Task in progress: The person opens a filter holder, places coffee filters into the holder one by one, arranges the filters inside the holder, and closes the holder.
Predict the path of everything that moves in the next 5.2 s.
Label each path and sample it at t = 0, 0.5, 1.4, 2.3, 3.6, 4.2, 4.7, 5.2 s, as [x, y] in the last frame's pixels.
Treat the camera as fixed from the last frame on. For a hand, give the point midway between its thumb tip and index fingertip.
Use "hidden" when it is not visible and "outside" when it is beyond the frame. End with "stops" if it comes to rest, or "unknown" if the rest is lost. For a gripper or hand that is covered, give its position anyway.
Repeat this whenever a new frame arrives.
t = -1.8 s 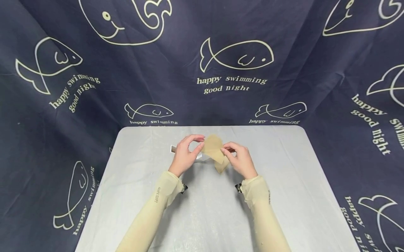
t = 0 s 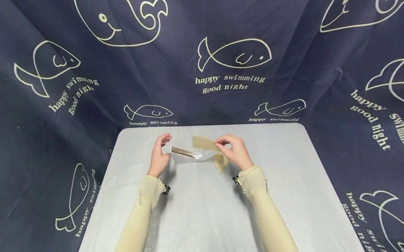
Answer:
brown paper coffee filter: [205, 143] [189, 147] [184, 151] [182, 151] hidden hidden hidden hidden
brown paper coffee filter: [220, 162] [220, 162] [220, 162] [220, 162] [220, 162] [220, 160] [220, 159] [232, 135]
white filter holder with translucent lid: [187, 155] [186, 154] [183, 153] [180, 155] [177, 151] stops
left hand: [172, 144] [179, 152] [179, 149] [179, 150] [205, 165] [219, 172] [217, 169] [204, 152]
right hand: [219, 144] [202, 145] [197, 153] [193, 156] [236, 147] [232, 158] [234, 154] [249, 135]

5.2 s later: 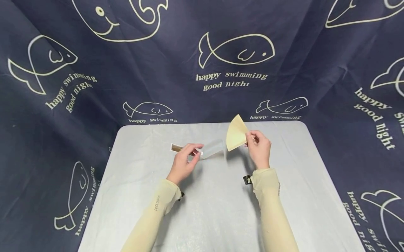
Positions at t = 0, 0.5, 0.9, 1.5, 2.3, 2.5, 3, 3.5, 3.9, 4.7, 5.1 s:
brown paper coffee filter: [237, 134] [216, 140] [210, 139] [210, 139] [206, 140] [209, 142] [211, 146] [210, 140] stops
left hand: [205, 150] [209, 141] [204, 143] [203, 139] [200, 139] [202, 140] [201, 134] [202, 134] [203, 137] [203, 139] [205, 141]
right hand: [250, 133] [230, 137] [232, 135] [222, 141] [222, 142] [219, 147] [222, 149] [230, 143] [220, 148] [227, 145] [217, 148]

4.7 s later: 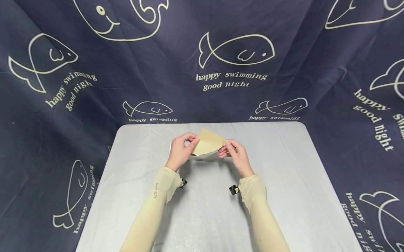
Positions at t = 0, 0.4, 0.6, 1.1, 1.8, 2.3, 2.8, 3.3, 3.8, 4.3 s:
brown paper coffee filter: [208, 142] [210, 142] [209, 145] [207, 150] [210, 147] [208, 151] [205, 144] [205, 151] stops
right hand: [226, 145] [216, 148] [217, 148] [216, 151] [215, 149] [214, 151] [225, 146] [215, 154] [216, 152] [217, 150]

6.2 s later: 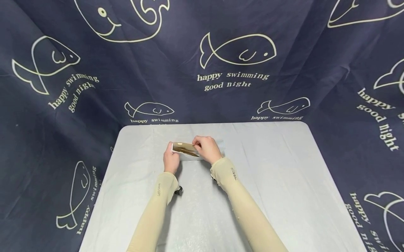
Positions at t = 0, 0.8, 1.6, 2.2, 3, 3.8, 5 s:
right hand: [197, 146] [197, 151] [194, 153] [194, 154] [219, 137] [225, 146] [195, 143]

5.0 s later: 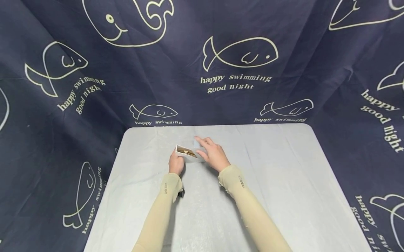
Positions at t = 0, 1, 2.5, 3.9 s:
white filter holder with translucent lid: [189, 155] [187, 152] [207, 153] [208, 155]
left hand: [185, 151] [184, 149] [201, 153] [165, 141]
right hand: [199, 144] [187, 149] [218, 155] [250, 134]

